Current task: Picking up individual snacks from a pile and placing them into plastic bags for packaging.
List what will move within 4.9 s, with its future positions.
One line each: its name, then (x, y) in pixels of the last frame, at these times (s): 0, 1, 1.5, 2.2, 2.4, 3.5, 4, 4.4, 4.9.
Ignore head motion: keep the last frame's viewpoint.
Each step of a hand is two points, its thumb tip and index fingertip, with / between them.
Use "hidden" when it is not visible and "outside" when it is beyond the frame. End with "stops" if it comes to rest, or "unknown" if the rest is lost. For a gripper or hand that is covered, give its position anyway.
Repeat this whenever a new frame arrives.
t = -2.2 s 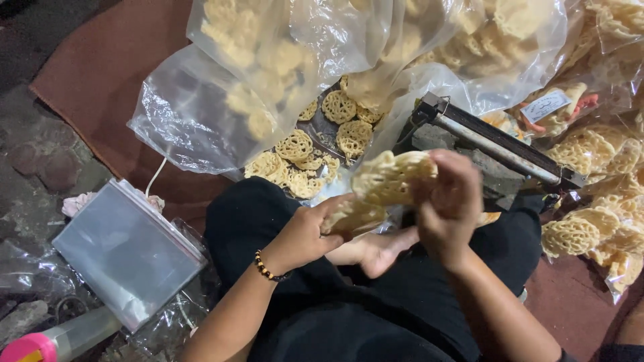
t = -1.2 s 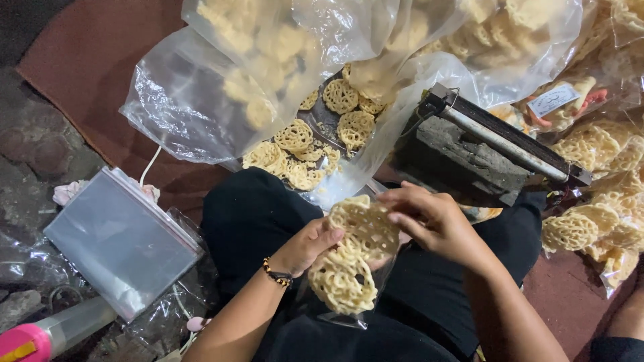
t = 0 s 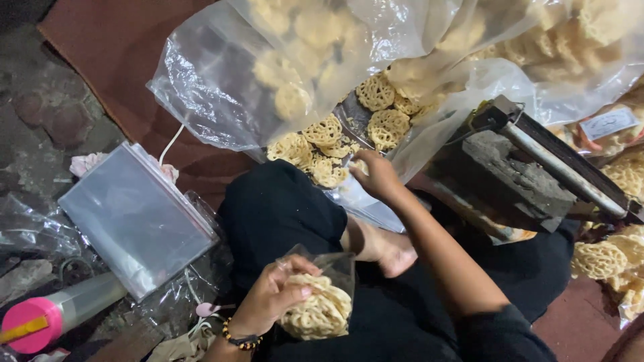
small clear plastic bag: (316, 300) (325, 226) (349, 241) (365, 258) (365, 256) (333, 269) (349, 236) (334, 273) (313, 269)
broken cracker piece: (359, 168) (372, 192) (368, 214) (365, 223) (364, 224) (349, 228) hidden hidden hidden
left hand: (307, 293)/(313, 277) (332, 248)/(318, 203) (354, 265)/(348, 211) (365, 271)/(360, 217) (365, 271)/(363, 213) (321, 241)/(346, 204) (347, 232)/(347, 193) (324, 246)/(331, 232) (293, 254)/(310, 231)
right hand: (354, 171)/(355, 159) (384, 192)/(375, 179) (389, 216)/(379, 191) (400, 232)/(374, 207) (410, 233)/(400, 228) (374, 244)/(368, 226) (367, 201)/(368, 167) (343, 218)/(340, 219) (353, 155)/(346, 146)

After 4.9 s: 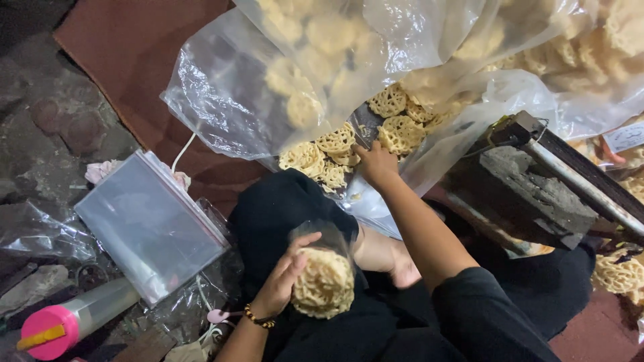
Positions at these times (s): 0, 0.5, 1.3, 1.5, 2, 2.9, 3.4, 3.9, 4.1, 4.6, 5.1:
small clear plastic bag: (322, 274) (300, 253) (294, 236) (298, 226) (306, 219) (357, 268) (336, 287) (319, 265) (324, 239) (349, 246) (410, 322)
broken cracker piece: hidden hidden hidden hidden hidden hidden hidden (363, 148) (360, 154) (393, 212) hidden
left hand: (303, 258)/(320, 235) (296, 276)/(302, 246) (291, 247)/(284, 221) (299, 236)/(290, 212) (306, 231)/(287, 201) (356, 233)/(367, 209) (334, 267)/(346, 245) (309, 275)/(311, 239) (318, 252)/(313, 206) (340, 264)/(347, 212) (405, 312)/(415, 258)
right hand: (362, 158)/(355, 149) (335, 180)/(337, 164) (364, 164)/(361, 155) (375, 141)/(373, 136) (374, 133)/(374, 123) (406, 210)/(399, 201) (376, 160)/(375, 150) (373, 148)/(366, 142) (376, 165)/(350, 148) (417, 204)/(399, 193) (469, 316)/(436, 279)

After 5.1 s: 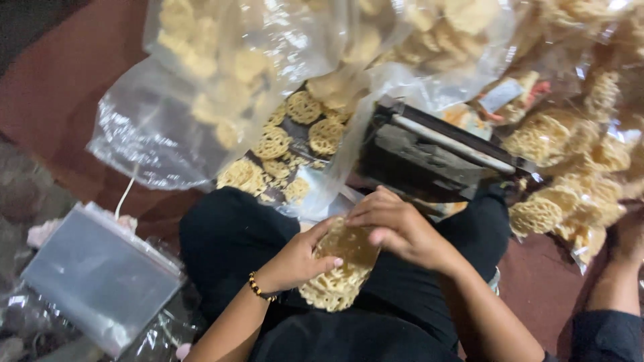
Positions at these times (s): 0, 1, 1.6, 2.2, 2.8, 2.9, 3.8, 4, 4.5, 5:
small clear plastic bag: (340, 266) (384, 257) (401, 217) (441, 210) (427, 192) (426, 192) (381, 249) (356, 230) (599, 117) hidden
left hand: (341, 263)/(342, 217) (383, 224)/(398, 216) (373, 206)/(373, 212) (411, 200)/(414, 200) (417, 141)/(416, 144) (418, 141)/(417, 144) (358, 214)/(365, 210) (312, 206)/(320, 189) (354, 216)/(362, 202) (343, 223)/(338, 198)
right hand: (366, 238)/(350, 224) (414, 227)/(409, 229) (441, 219)/(442, 227) (468, 222)/(467, 219) (476, 166)/(475, 169) (478, 166)/(477, 170) (432, 218)/(424, 219) (371, 274)/(380, 218) (574, 210)/(595, 149) (368, 241)/(365, 224)

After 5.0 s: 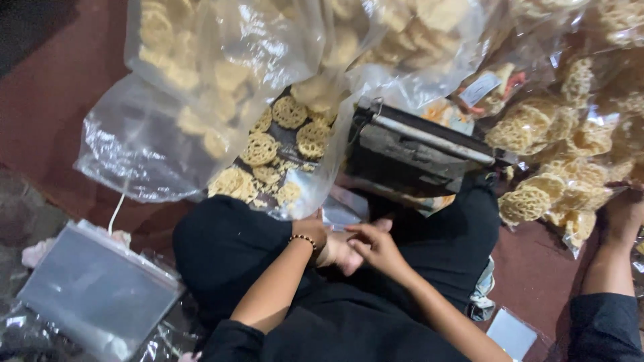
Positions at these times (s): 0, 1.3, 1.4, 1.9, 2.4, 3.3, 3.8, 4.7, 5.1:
small clear plastic bag: (339, 219) (307, 244) (306, 250) (266, 251) (261, 247) (259, 248) (256, 246) (284, 228) (282, 227)
round lattice cracker: hidden hidden hidden hidden hidden hidden (280, 158) (280, 179) (279, 202)
left hand: (326, 228)/(319, 203) (287, 231)/(293, 220) (267, 231)/(276, 208) (229, 246)/(224, 237) (220, 241)/(224, 238) (221, 240)/(224, 235) (221, 238)/(223, 236) (258, 213)/(266, 217) (278, 228)/(258, 176)
right hand: (349, 245)/(345, 228) (324, 243)/(322, 232) (335, 243)/(327, 229) (277, 207)/(269, 196) (266, 182)/(252, 183) (268, 205)/(260, 205) (267, 161)/(269, 156) (296, 204)/(301, 150) (304, 217)/(286, 184)

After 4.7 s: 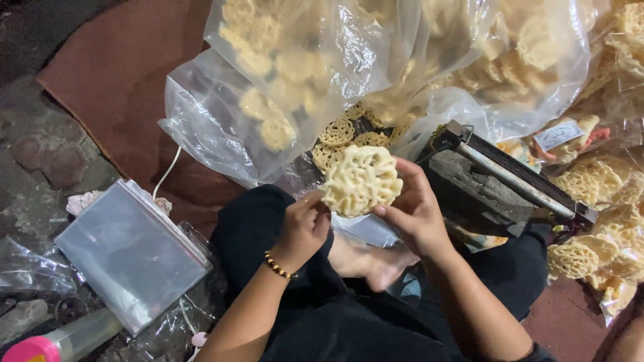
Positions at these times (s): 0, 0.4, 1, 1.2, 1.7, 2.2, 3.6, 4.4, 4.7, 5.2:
small clear plastic bag: (347, 229) (353, 229) (354, 239) (342, 237) (326, 256) (295, 245) (300, 238) (302, 240) (306, 245) (305, 239)
round lattice cracker: (360, 181) (358, 204) (352, 229) (339, 226) (326, 242) (294, 226) (298, 229) (300, 229) stops
round lattice cracker: hidden hidden hidden hidden hidden hidden (323, 166) (338, 166) (339, 166) (348, 157)
left hand: (325, 208)/(332, 214) (348, 229)/(341, 173) (347, 216)/(353, 221) (331, 212)/(345, 201) (315, 215)/(312, 186) (284, 236)/(289, 221) (288, 230)/(286, 208) (290, 233)/(285, 209) (296, 230)/(294, 209) (296, 229)/(291, 208)
right hand: (372, 210)/(389, 157) (379, 226)/(375, 189) (372, 235)/(376, 232) (357, 236)/(356, 227) (338, 236)/(334, 235) (336, 145)/(337, 138) (327, 163)/(329, 149) (332, 161)/(337, 156) (335, 165)/(338, 149) (340, 161)/(342, 162)

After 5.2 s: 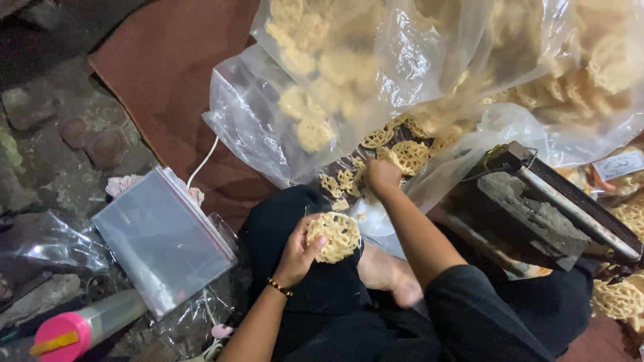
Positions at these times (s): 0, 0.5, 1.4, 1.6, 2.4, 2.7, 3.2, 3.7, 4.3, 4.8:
small clear plastic bag: (333, 249) (358, 254) (387, 304) (390, 317) (338, 273) (320, 250) (328, 229) (356, 269) (381, 309) (450, 299)
round lattice cracker: (333, 236) (356, 256) (383, 317) (385, 329) hidden hidden hidden hidden hidden hidden
round lattice cracker: (380, 166) (378, 210) (404, 254) (398, 306) (341, 286) (324, 260) (329, 232) (356, 272) hidden hidden
round lattice cracker: (411, 157) (411, 157) (411, 157) (411, 157) (395, 154) (400, 165) (383, 153) (395, 209) (392, 296) (458, 305)
left hand: (325, 238)/(321, 216) (358, 242)/(358, 222) (382, 320)/(391, 267) (380, 331)/(390, 291) (333, 291)/(339, 273) (315, 258)/(320, 240) (331, 230)/(323, 198) (364, 264)/(359, 223) (383, 291)/(393, 268) (445, 299)/(460, 262)
right hand: (371, 169)/(372, 169) (365, 206)/(374, 186) (408, 235)/(410, 226) (403, 276)/(399, 280) (403, 143)/(404, 144) (402, 160)/(409, 157) (395, 158)/(391, 135) (416, 204)/(411, 172) (414, 286)/(414, 277) (506, 281)/(497, 279)

